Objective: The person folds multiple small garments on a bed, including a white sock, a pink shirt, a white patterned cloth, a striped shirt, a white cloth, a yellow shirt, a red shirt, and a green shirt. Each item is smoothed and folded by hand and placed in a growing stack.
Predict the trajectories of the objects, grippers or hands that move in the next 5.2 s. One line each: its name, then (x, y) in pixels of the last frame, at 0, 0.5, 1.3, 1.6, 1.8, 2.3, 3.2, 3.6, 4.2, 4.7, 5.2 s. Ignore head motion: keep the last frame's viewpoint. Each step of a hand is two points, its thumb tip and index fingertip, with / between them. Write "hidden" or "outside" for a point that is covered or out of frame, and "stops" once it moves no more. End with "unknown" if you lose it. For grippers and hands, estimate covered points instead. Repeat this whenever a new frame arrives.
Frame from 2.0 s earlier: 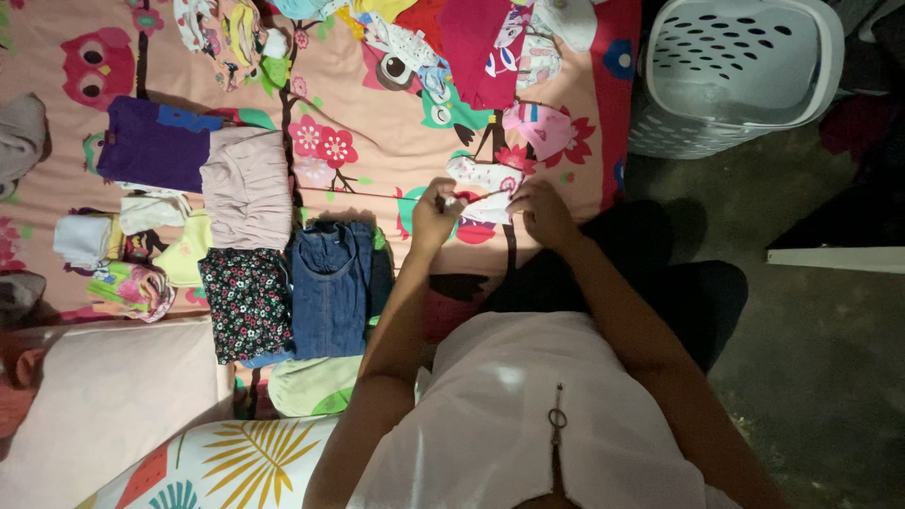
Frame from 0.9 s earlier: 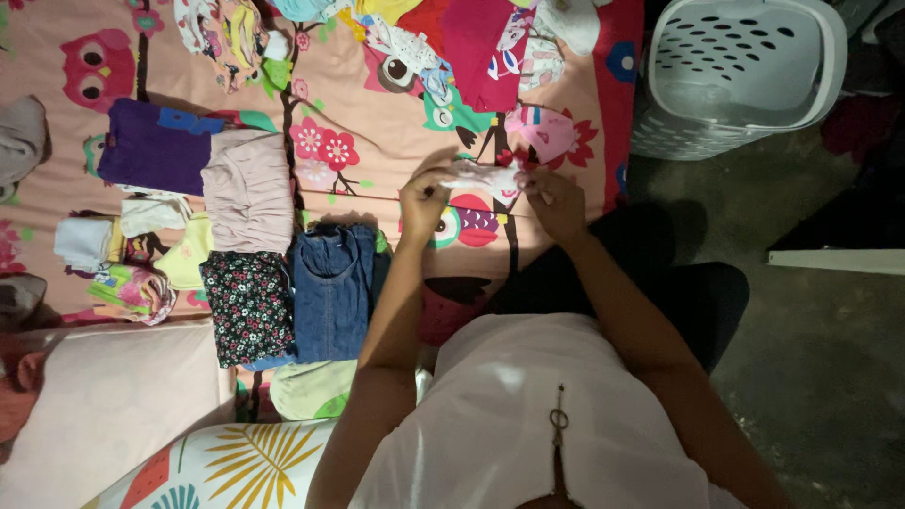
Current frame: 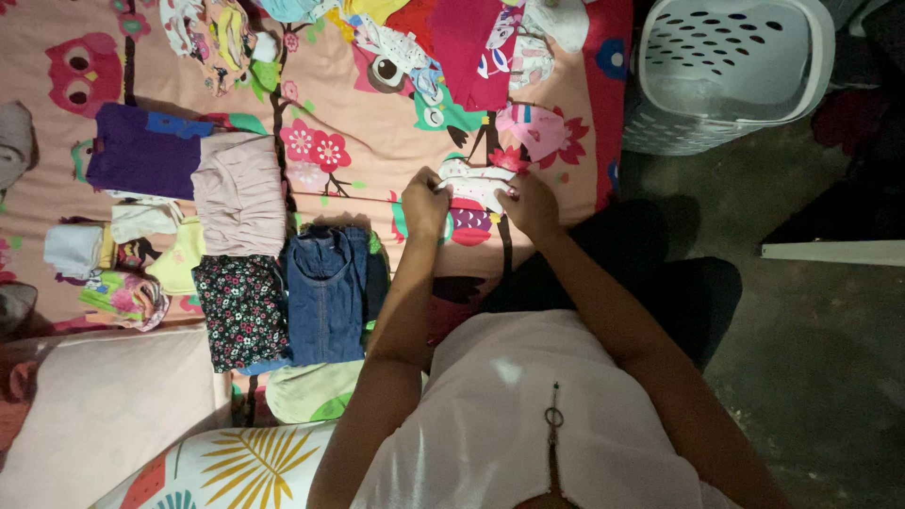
white sock with pink print: (478, 191) (476, 181) (483, 182) (485, 182) (491, 182) (493, 174) (480, 161) (477, 176) (480, 169) (491, 164) (486, 154)
left hand: (450, 189)/(437, 190) (469, 206)/(459, 199) (471, 177)/(468, 156) (475, 185)/(467, 148) (472, 179)/(473, 158) (479, 180)/(471, 154) (478, 172)/(481, 158) (445, 160)/(456, 152) (451, 161)/(436, 152) (491, 179)/(484, 159) (492, 177)/(490, 163)
right hand: (495, 195)/(510, 191) (486, 159)/(481, 144) (491, 165)/(493, 160) (498, 163)/(502, 151) (501, 165)/(500, 150) (511, 162)/(504, 143) (496, 165)/(495, 160) (491, 176)/(495, 184) (497, 170)/(501, 161) (484, 194)/(496, 138) (493, 180)/(495, 139)

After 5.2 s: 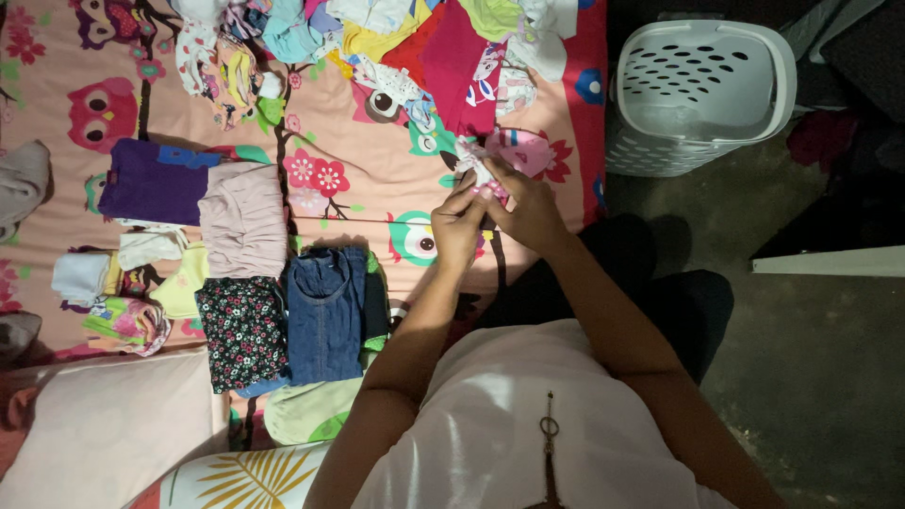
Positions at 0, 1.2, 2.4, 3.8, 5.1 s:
white sock with pink print: (479, 171) (477, 205) (476, 259) (198, 251) (194, 341)
left hand: (486, 193)/(484, 180) (457, 172)/(468, 182) (501, 201)/(503, 213) (213, 259)/(176, 268) (431, 116)/(415, 100)
right hand: (487, 195)/(487, 157) (479, 222)/(478, 205) (504, 287)/(486, 270) (472, 228)/(471, 219) (502, 218)/(505, 210)

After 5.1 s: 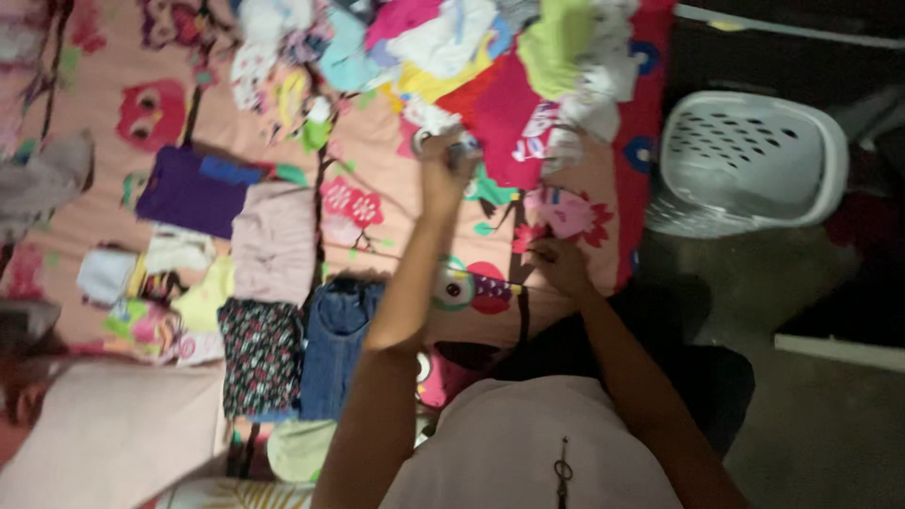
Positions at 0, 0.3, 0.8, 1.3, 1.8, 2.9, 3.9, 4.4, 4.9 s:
dark pink bunny shirt: (506, 124) (514, 105) (507, 213) (513, 242) (512, 244) (527, 240) (520, 238) (460, 311) (229, 271)
left hand: (474, 152)/(460, 135) (519, 151)/(507, 116) (481, 259)/(497, 221) (430, 234)/(425, 219) (455, 239)/(450, 239) (550, 277)/(550, 255) (515, 233)/(503, 212) (432, 329)/(457, 296) (227, 289)/(233, 275)
right hand: (528, 257)/(531, 249) (535, 250)/(534, 244) (583, 175)/(558, 167) (598, 238)/(610, 220) (531, 247)/(537, 219) (557, 237)/(567, 206) (547, 238)/(562, 219) (471, 282)/(447, 251) (483, 221)/(482, 210)

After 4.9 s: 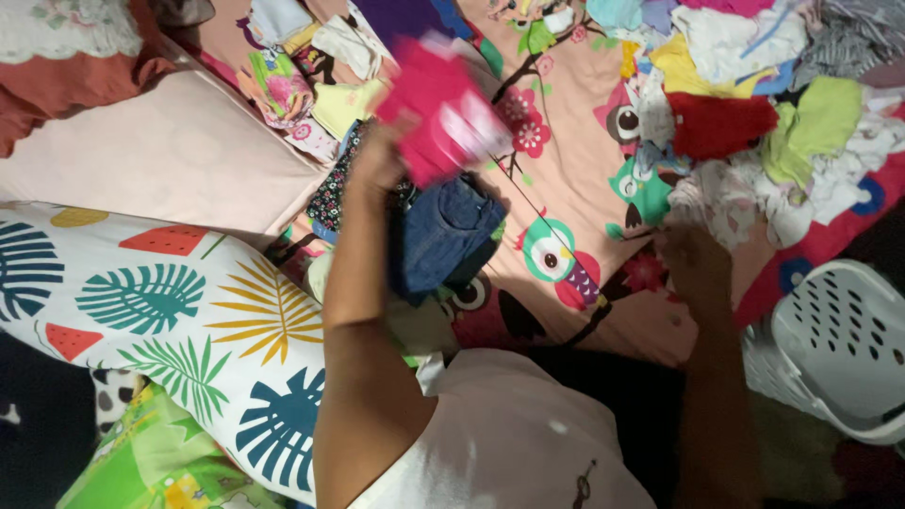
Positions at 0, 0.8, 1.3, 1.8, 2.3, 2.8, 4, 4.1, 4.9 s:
dark pink bunny shirt: (440, 110) (346, 90) (359, 83) (391, 88) (431, 107) stops
white cloth with pink spots: (718, 201) (718, 201) (718, 201) (718, 201) (708, 221) (650, 253) (602, 231) (603, 233) (594, 253)
small pink sock: (698, 267) (698, 267) (698, 267) (698, 267) (698, 267) hidden (719, 271) (718, 262) hidden
left hand: (412, 121)/(422, 113) (354, 102)/(325, 92) (370, 123)/(306, 98) (434, 98)/(400, 65) (747, 267)/(806, 228) (710, 246)/(744, 235) (609, 214)/(595, 219) (609, 212)/(593, 220) (610, 244)/(623, 222)
right hand: (662, 244)/(667, 233) (647, 279)/(655, 264) (649, 287)/(658, 273) (723, 277)/(730, 267) (766, 250)/(785, 239) (837, 294)/(848, 285) (706, 280)/(715, 272) (712, 264)/(719, 260) (685, 268)/(703, 264)

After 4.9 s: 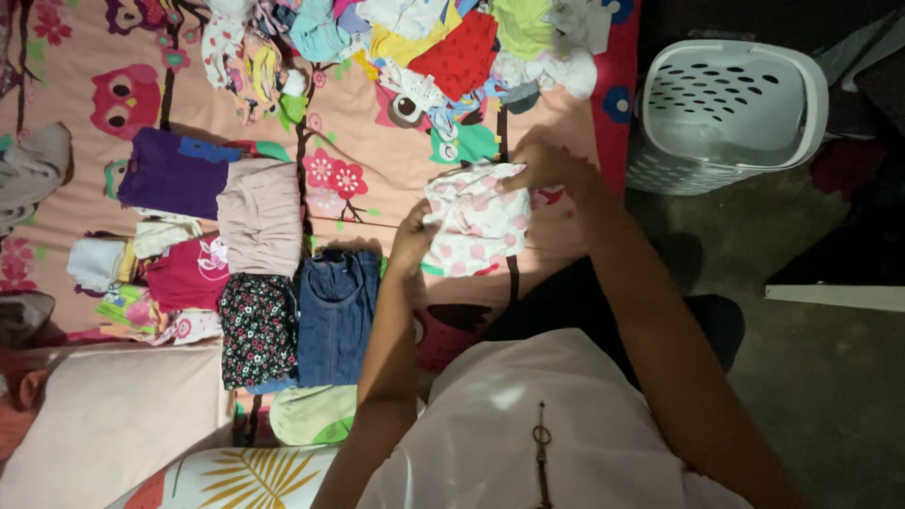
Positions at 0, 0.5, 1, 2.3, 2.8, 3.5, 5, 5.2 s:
white cloth with pink spots: (477, 218) (487, 206) (491, 198) (486, 187) (482, 167) (490, 176) (490, 187) (488, 169)
left hand: (444, 220)/(440, 196) (440, 192)/(440, 195) (470, 197)/(472, 178) (457, 177)/(438, 150) (494, 202)/(503, 171) (523, 212)/(508, 169) (485, 163)/(481, 114) (469, 145)/(469, 119)
right hand: (503, 190)/(517, 173) (506, 182)/(525, 171) (527, 178)/(530, 150) (544, 181)/(550, 172) (515, 212)/(515, 198) (553, 205)/(556, 210) (538, 168)/(551, 159) (539, 154)/(546, 143)

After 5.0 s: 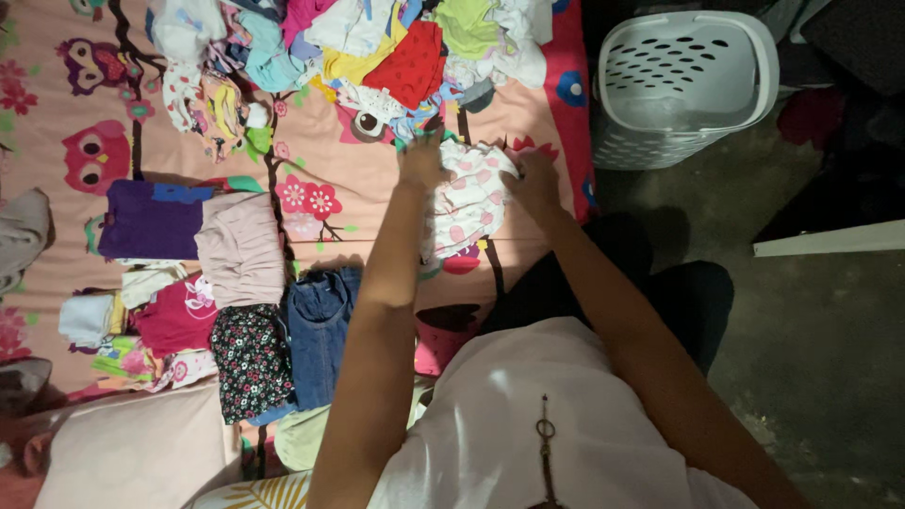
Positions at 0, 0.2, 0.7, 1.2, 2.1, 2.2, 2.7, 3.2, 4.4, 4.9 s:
white cloth with pink spots: (467, 197) (462, 180) (458, 204) (452, 197) (441, 200) (441, 200) (457, 191) (452, 197) (460, 194) (447, 204)
left hand: (450, 175)/(440, 129) (432, 160)/(428, 136) (427, 244)/(436, 211) (441, 229)/(433, 221) (398, 211)/(397, 206) (397, 210)/(399, 210) (444, 187)/(431, 169) (435, 176)/(421, 170) (465, 204)/(440, 179) (434, 196)/(430, 187)
right hand: (501, 174)/(512, 163) (497, 160)/(502, 149) (472, 264)/(467, 257) (483, 219)/(484, 211) (434, 257)/(426, 225) (433, 257)/(426, 228) (462, 228)/(467, 220) (471, 216)/(465, 220) (482, 225)/(483, 195) (484, 225)/(485, 190)

